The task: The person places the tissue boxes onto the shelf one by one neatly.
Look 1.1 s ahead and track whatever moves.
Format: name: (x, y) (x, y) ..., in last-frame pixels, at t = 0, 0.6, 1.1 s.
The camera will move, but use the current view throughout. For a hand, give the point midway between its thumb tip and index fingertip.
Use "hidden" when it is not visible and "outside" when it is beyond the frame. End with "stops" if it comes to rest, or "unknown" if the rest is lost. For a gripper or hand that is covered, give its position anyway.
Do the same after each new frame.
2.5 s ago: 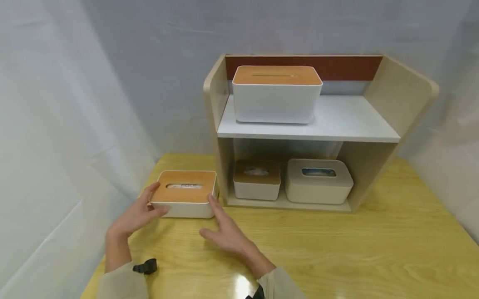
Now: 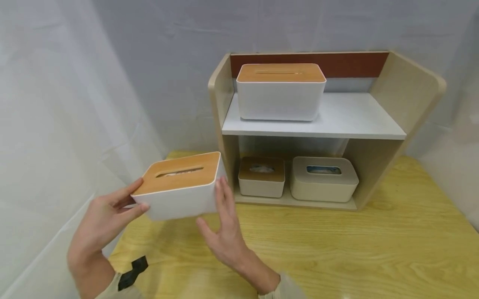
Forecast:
white tissue box with wooden lid: (182, 184) (190, 177) hidden
right hand: (204, 197) (216, 192) unknown

